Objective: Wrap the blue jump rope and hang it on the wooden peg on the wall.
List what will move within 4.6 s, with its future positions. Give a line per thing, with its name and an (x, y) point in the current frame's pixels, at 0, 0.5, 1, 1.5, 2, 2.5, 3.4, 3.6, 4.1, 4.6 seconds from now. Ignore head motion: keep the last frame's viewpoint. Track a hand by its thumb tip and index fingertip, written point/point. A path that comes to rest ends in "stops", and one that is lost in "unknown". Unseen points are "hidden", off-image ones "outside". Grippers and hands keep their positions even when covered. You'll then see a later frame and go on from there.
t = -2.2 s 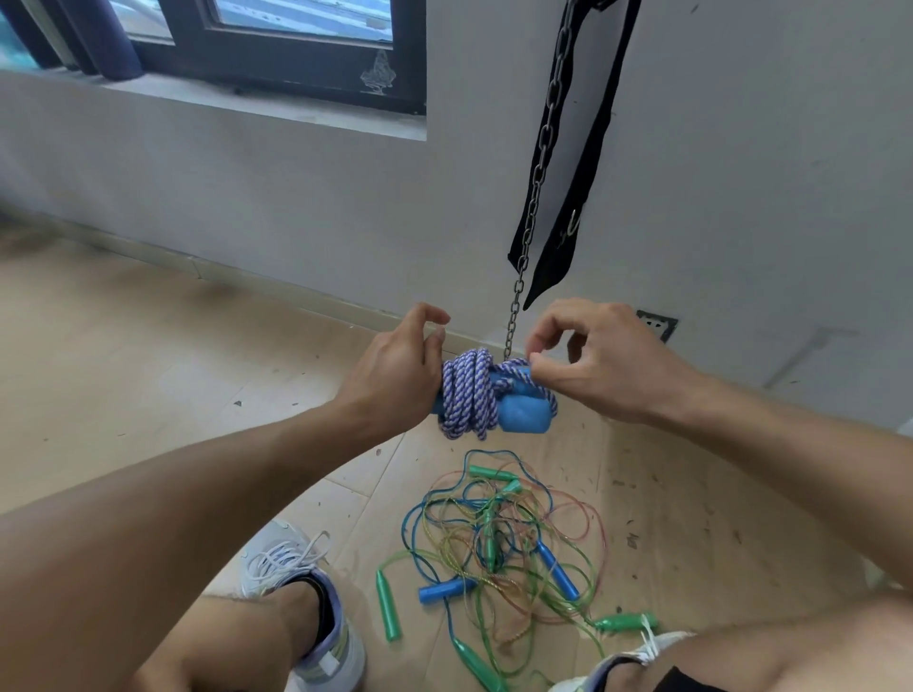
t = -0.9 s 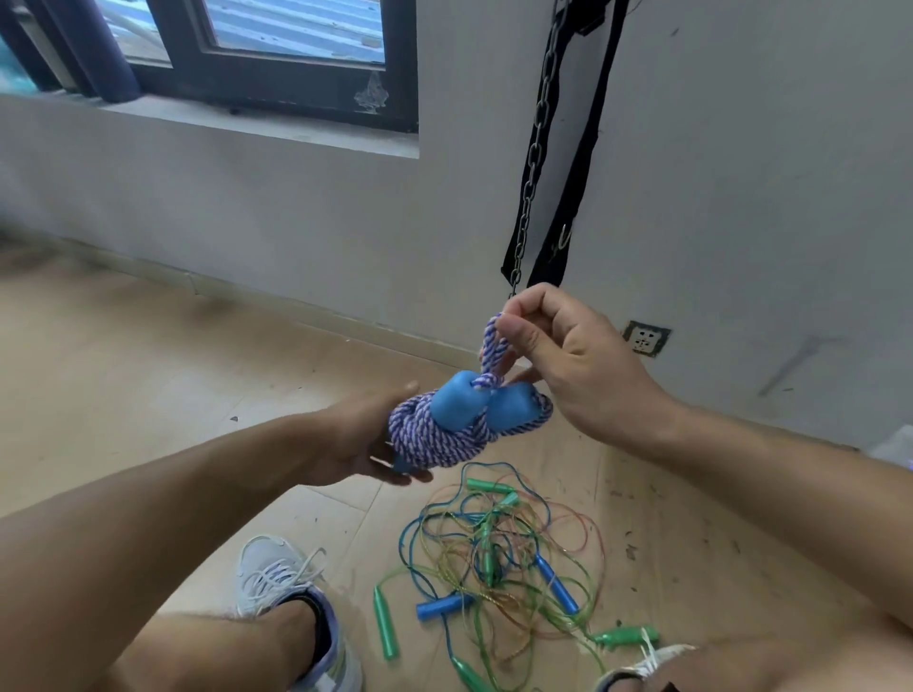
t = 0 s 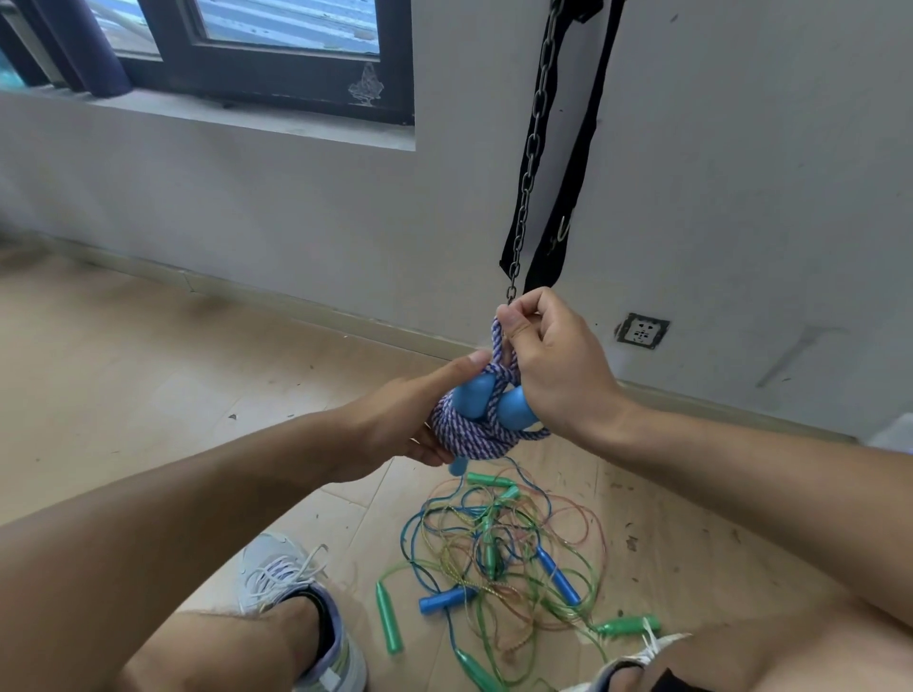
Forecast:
striped jump rope with light blue handles: (478, 414) (481, 411) (485, 413) (526, 343) (606, 29) outside hidden hidden hidden hidden
left hand: (486, 361)/(494, 414) (474, 366)/(477, 353) (478, 353)/(479, 362) (513, 275)/(521, 288) outside outside unknown
right hand: (502, 303)/(504, 325) (477, 339)/(477, 349) (488, 342)/(490, 352) (536, 270)/(541, 274) outside outside unknown

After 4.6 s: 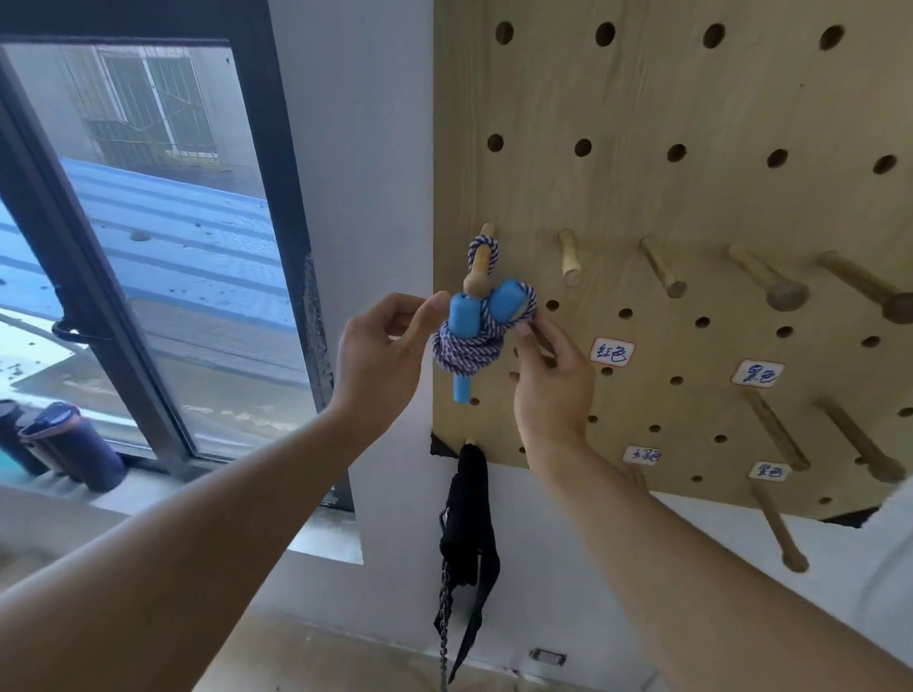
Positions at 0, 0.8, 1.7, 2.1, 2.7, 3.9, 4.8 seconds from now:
left hand: (443, 293)/(443, 309) outside outside outside outside outside outside
right hand: (522, 324)/(525, 307) outside outside outside outside outside outside

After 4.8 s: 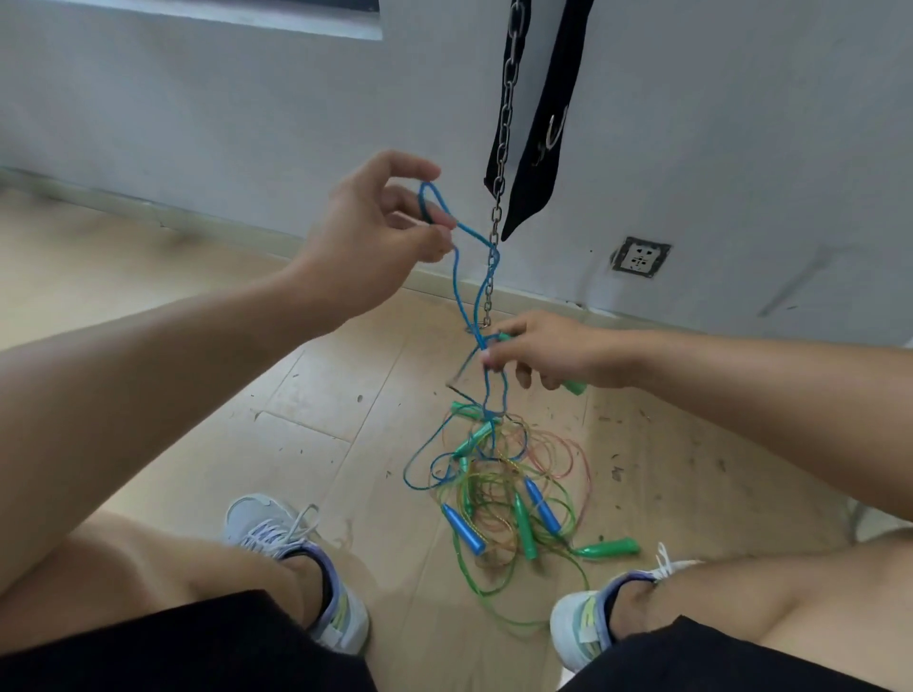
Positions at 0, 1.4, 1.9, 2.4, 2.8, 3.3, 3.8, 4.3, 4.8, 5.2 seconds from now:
blue jump rope with green handles: (481, 331) (480, 301) (484, 336) (469, 353) (466, 348) (486, 330) (445, 356) (477, 358) (491, 309) (503, 367)
left hand: (446, 240)/(433, 179) (469, 144)/(484, 175) (465, 372)/(465, 344) (476, 237)/(491, 258) (394, 220)/(404, 238) (473, 323)/(471, 352) (424, 213)/(427, 248) (413, 337)/(412, 332) (495, 362)/(485, 364) (480, 264)/(486, 290)
right hand: (484, 356)/(489, 367) (475, 392)/(477, 392) (478, 255)/(468, 264) (507, 364)/(478, 328) (481, 353)/(485, 361) (488, 220)/(475, 228) (458, 395)/(458, 383) (472, 312)/(464, 311) (498, 217)/(497, 215) (517, 364)/(496, 349)

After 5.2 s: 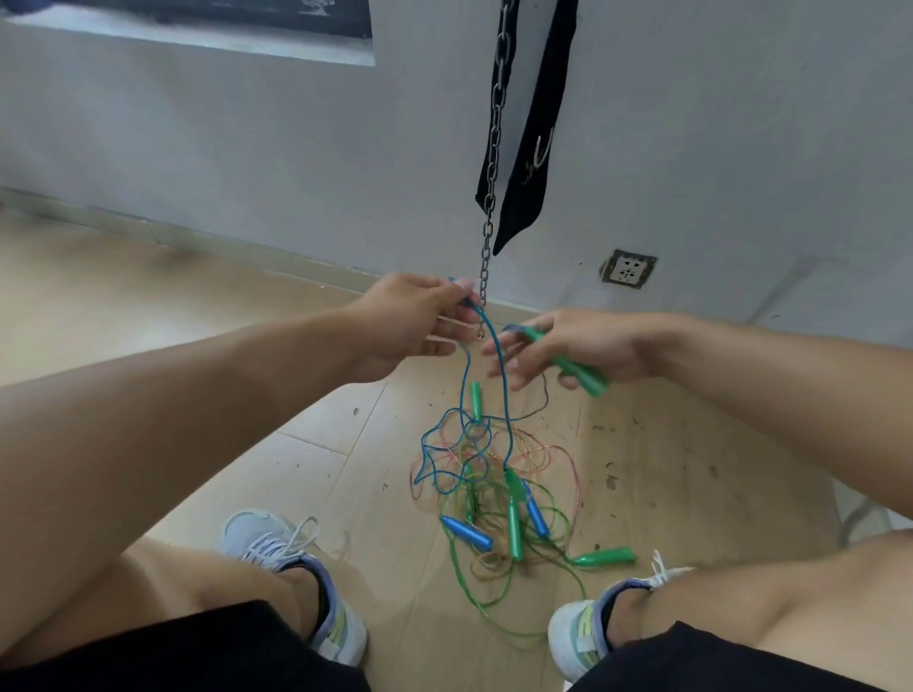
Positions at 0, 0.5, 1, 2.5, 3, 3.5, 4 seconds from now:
blue jump rope with green handles: (496, 378) (476, 382) (510, 363) (454, 336) (450, 341) (439, 299) (397, 199)
left hand: (472, 280)/(479, 304) (357, 235)/(371, 259) (490, 335)/(509, 327) (445, 368)/(444, 357) (441, 363)/(424, 354) (413, 312)/(381, 327) (415, 230)/(389, 256)
right hand: (509, 375)/(489, 361) (492, 384)/(487, 395) (488, 291)/(484, 304) (458, 316)/(455, 348) (456, 363)/(439, 318) (488, 308)/(477, 298) (512, 223)/(497, 186)

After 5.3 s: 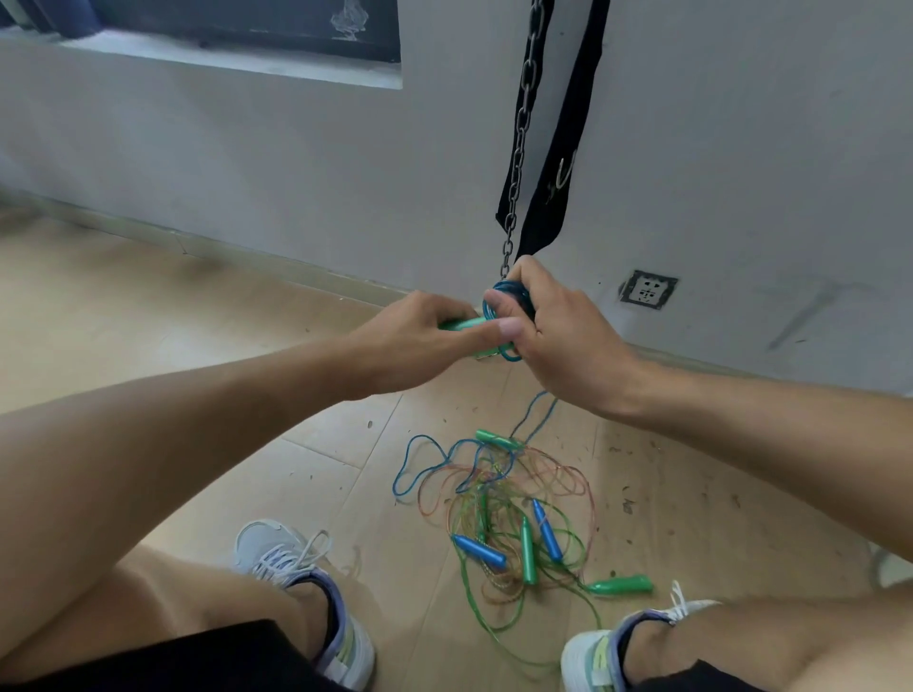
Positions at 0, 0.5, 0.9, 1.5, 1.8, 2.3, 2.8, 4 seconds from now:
blue jump rope with green handles: (492, 328) (478, 350) (485, 350) (453, 300) (463, 314) (489, 338) (488, 337) (472, 346)
left hand: (524, 326)/(471, 349) (488, 345)/(467, 365) (493, 327)/(475, 353) (442, 255)/(432, 306) (460, 273)/(447, 309) (478, 265)/(435, 326) (486, 270)/(457, 313) (477, 308)/(475, 333)
right hand: (491, 290)/(512, 307) (492, 311)/(493, 313) (499, 317)/(495, 335) (452, 356)/(444, 364) (468, 307)/(491, 311) (491, 308)/(492, 319) (479, 283)/(473, 324) (498, 353)/(484, 343)

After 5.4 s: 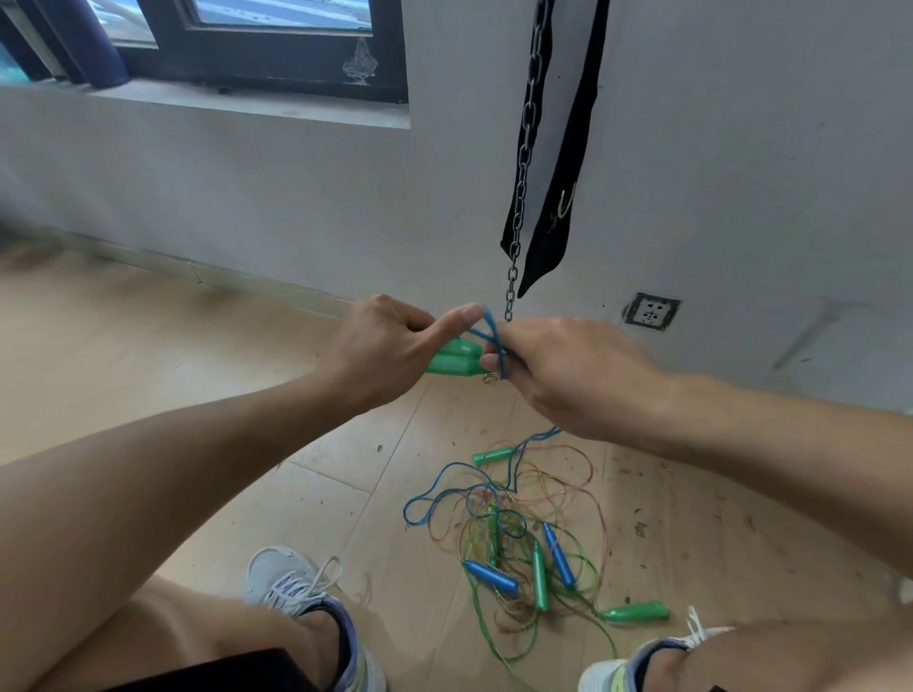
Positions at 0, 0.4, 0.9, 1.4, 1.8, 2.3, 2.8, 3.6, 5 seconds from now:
blue jump rope with green handles: (464, 357) (462, 378) (464, 367) (456, 339) (452, 326) (455, 331) (487, 394) (438, 329) (462, 355)
left hand: (478, 302)/(436, 359) (464, 328)/(429, 376) (453, 309)/(415, 359) (423, 285)/(386, 334) (417, 285)/(391, 330) (428, 282)/(411, 336) (496, 315)/(460, 376) (416, 292)/(409, 330) (446, 281)/(427, 334)
right hand: (485, 346)/(502, 354) (494, 367)/(511, 367) (492, 385)/(483, 342) (508, 360)/(492, 378) (509, 334)/(493, 322) (453, 365)/(463, 403) (475, 391)/(511, 378) (447, 384)/(461, 413) (461, 321)/(489, 350)

